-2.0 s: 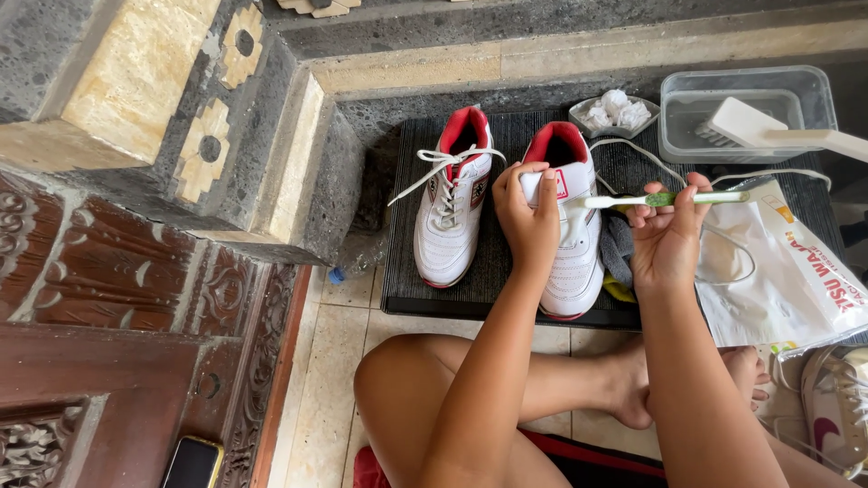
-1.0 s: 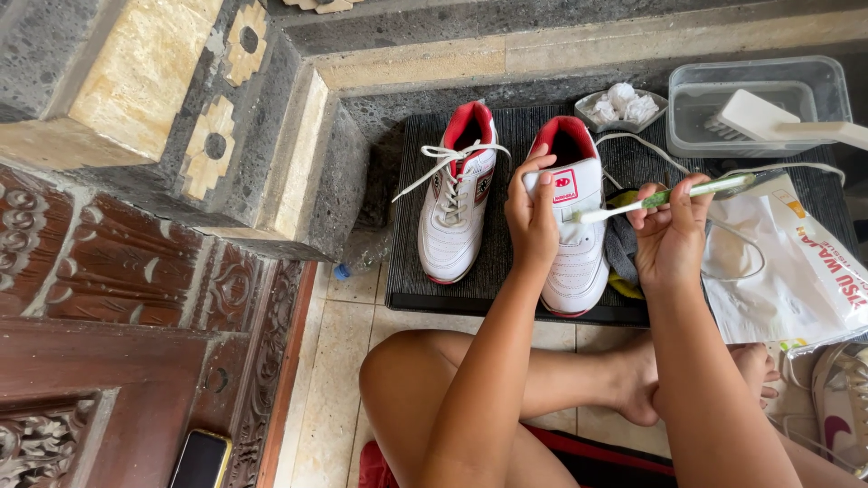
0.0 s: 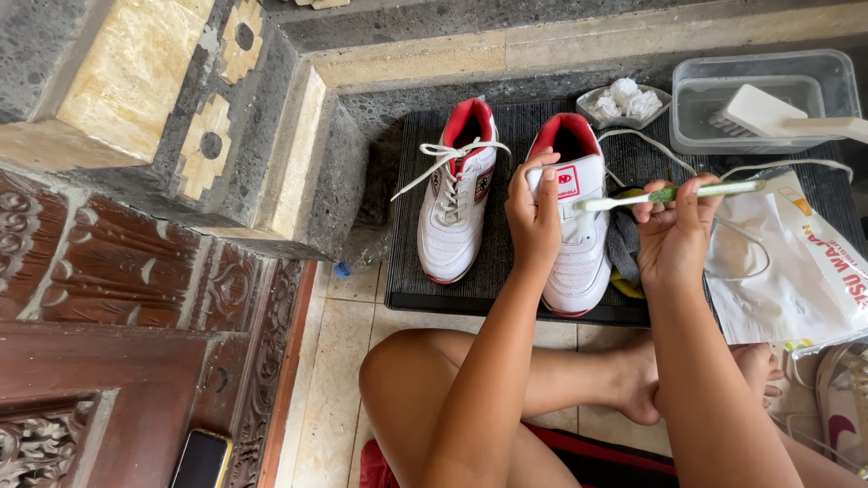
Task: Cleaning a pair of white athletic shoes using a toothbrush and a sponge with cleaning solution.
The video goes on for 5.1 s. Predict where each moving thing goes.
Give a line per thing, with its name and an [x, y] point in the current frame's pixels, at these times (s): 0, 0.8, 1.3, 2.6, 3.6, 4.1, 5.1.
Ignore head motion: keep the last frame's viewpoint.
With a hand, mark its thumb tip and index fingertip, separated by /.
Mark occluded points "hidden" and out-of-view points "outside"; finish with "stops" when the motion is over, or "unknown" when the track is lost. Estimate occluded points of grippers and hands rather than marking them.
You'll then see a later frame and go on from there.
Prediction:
green and white toothbrush: [665, 195] [662, 175] [652, 172] [657, 142] [646, 141] [649, 129] [652, 146]
left hand: [547, 172]/[553, 157] [532, 183]/[563, 154] [568, 162]/[561, 180] [525, 134]/[562, 156] [528, 136]/[575, 151] [546, 158]/[553, 149] [553, 159]/[566, 158]
right hand: [689, 179]/[698, 182] [651, 166]/[670, 167] [636, 165]/[657, 161] [667, 128]/[678, 128] [664, 125]/[668, 124] [662, 107]/[666, 106] [656, 126]/[662, 126]

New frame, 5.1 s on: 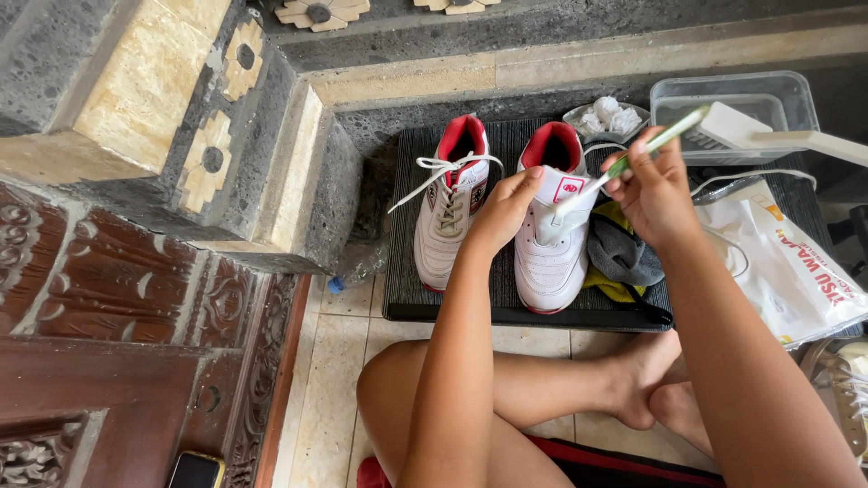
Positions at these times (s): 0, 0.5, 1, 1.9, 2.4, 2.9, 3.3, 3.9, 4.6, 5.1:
green and white toothbrush: [632, 159] [647, 154] [645, 162] [646, 172] [640, 182] [638, 191] [711, 192] [655, 210] stops
gray and yellow cloth: [623, 253] [623, 253] [623, 253] [623, 253] [623, 253] [623, 253] [623, 253] [630, 246] [610, 234] [613, 250]
left hand: [541, 172]/[553, 171] [533, 173]/[550, 175] [518, 175]/[540, 179] [530, 176]/[555, 186] [526, 174]/[553, 184] [531, 172]/[556, 176] [509, 182]/[533, 190] [515, 190]/[534, 183] [517, 194]/[536, 183] [530, 176]/[539, 164]
right hand: [635, 140]/[640, 140] [666, 136]/[668, 135] [667, 144]/[667, 141] [664, 158]/[667, 165] [659, 169]/[657, 177] [661, 171]/[660, 174] [695, 166]/[687, 153] [575, 271]/[605, 230] [536, 238]/[537, 186] [561, 276]/[555, 251]

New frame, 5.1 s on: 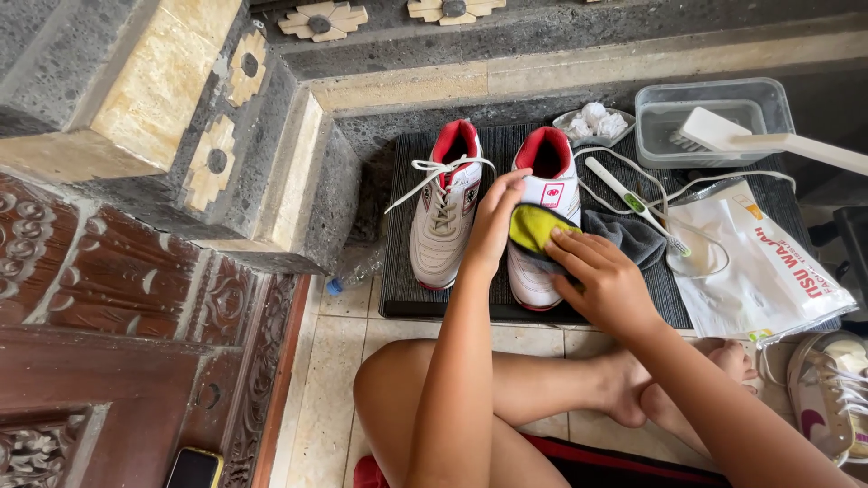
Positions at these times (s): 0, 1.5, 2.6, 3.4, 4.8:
gray and yellow cloth: [589, 236] [590, 239] [603, 236] [614, 240] [603, 222]
left hand: [519, 175]/[529, 164] [519, 190]/[528, 188] [512, 187]/[541, 188] [523, 196]/[532, 183] [518, 202]/[526, 198]
right hand: [551, 272]/[544, 247] [554, 275]/[533, 253] [532, 272]/[546, 230] [529, 289]/[521, 254] [566, 249]/[565, 240]

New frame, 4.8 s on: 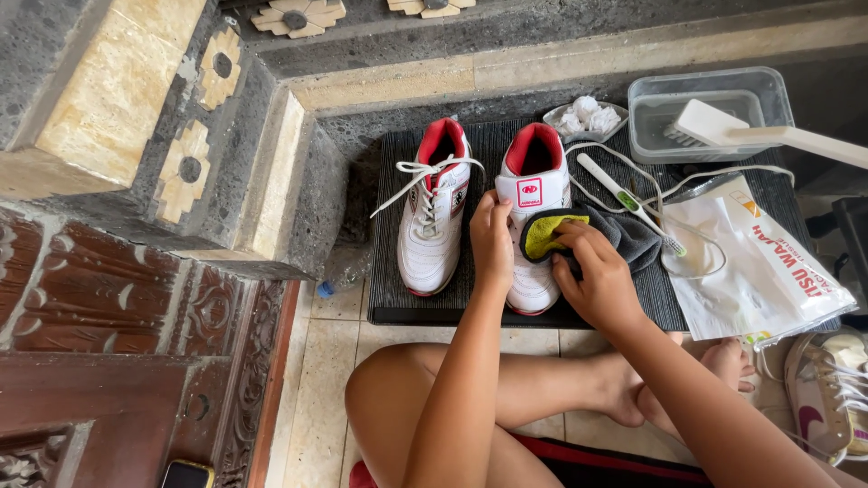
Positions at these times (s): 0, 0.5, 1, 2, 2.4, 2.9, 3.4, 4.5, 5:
gray and yellow cloth: [593, 237] [605, 244] [613, 231] [600, 229] [599, 228] [598, 229] [598, 225] [610, 220] [596, 231]
left hand: [509, 203]/[517, 198] [512, 203]/[521, 198] [509, 203]/[519, 201] [543, 203]/[524, 195] [542, 204]/[524, 196] [543, 203]/[525, 194] [544, 203]/[526, 194] [530, 198]/[528, 194] [499, 189]/[530, 189]
right hand: [559, 252]/[557, 243] [656, 228]/[643, 230] [660, 227]/[647, 224] [634, 231]/[653, 215] [633, 233]/[648, 212] [636, 231]/[652, 213] [624, 232]/[642, 212] [535, 229]/[543, 177] [540, 274]/[523, 238]

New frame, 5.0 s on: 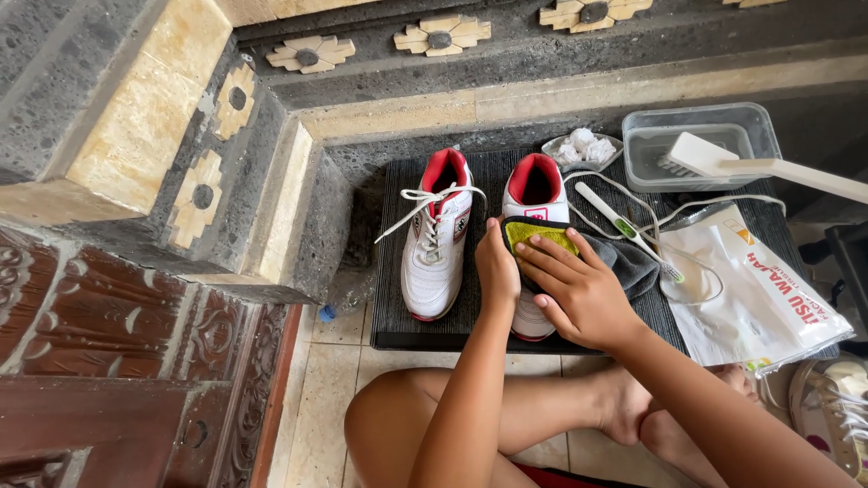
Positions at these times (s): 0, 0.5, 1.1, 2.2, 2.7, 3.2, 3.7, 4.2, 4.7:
left hand: [494, 217]/[524, 216] [462, 222]/[502, 209] [475, 223]/[513, 228] [501, 225]/[512, 240] [459, 227]/[515, 210] [463, 229]/[516, 209] [461, 228]/[511, 209] [474, 224]/[524, 208] [531, 235]/[533, 213]
right hand: [533, 300]/[517, 264] [511, 271]/[495, 235] [501, 254]/[512, 206] [535, 303]/[522, 278] [517, 291]/[508, 249] [536, 311]/[523, 269] [529, 262]/[514, 239] [571, 294]/[544, 273] [608, 237]/[599, 219]

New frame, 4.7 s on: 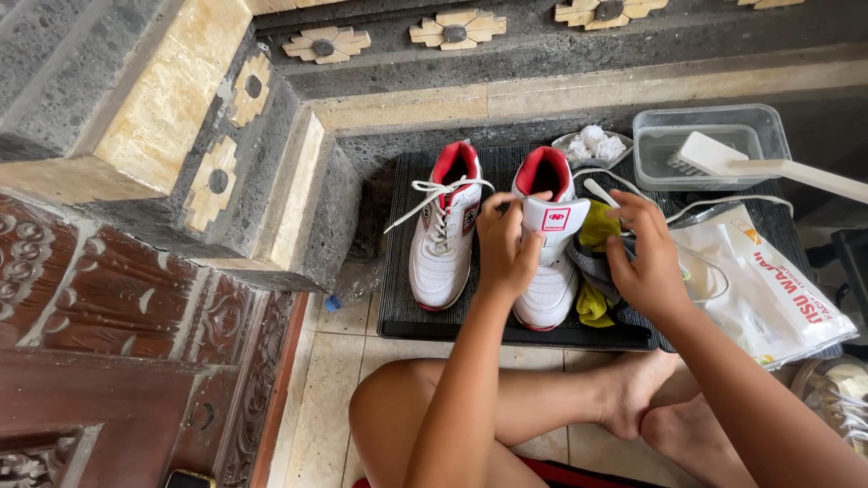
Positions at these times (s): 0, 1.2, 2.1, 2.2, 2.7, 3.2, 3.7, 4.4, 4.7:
unlaced white and red athletic shoe: [547, 240] [542, 242] [540, 242] [539, 243] [546, 244] [561, 258] [557, 271] [551, 252] [545, 253]
gray and yellow cloth: [599, 263] [605, 277] [605, 277] [605, 277] [597, 265] [642, 256] [633, 269] [607, 277] [596, 279]
left hand: [539, 232]/[542, 210] [542, 204]/[537, 201] [511, 228]/[526, 191] [515, 230]/[540, 208] [562, 212]/[549, 207] [541, 226]/[566, 212] [571, 235]/[572, 236] [550, 209]/[542, 223] [551, 205]/[530, 220]
right hand: [616, 235]/[608, 216] [541, 229]/[570, 188] [536, 215]/[544, 186] [568, 211]/[560, 181] [580, 275]/[593, 269] [647, 220]/[648, 231] [654, 222]/[668, 227] [587, 282]/[570, 282] [592, 269]/[580, 270]

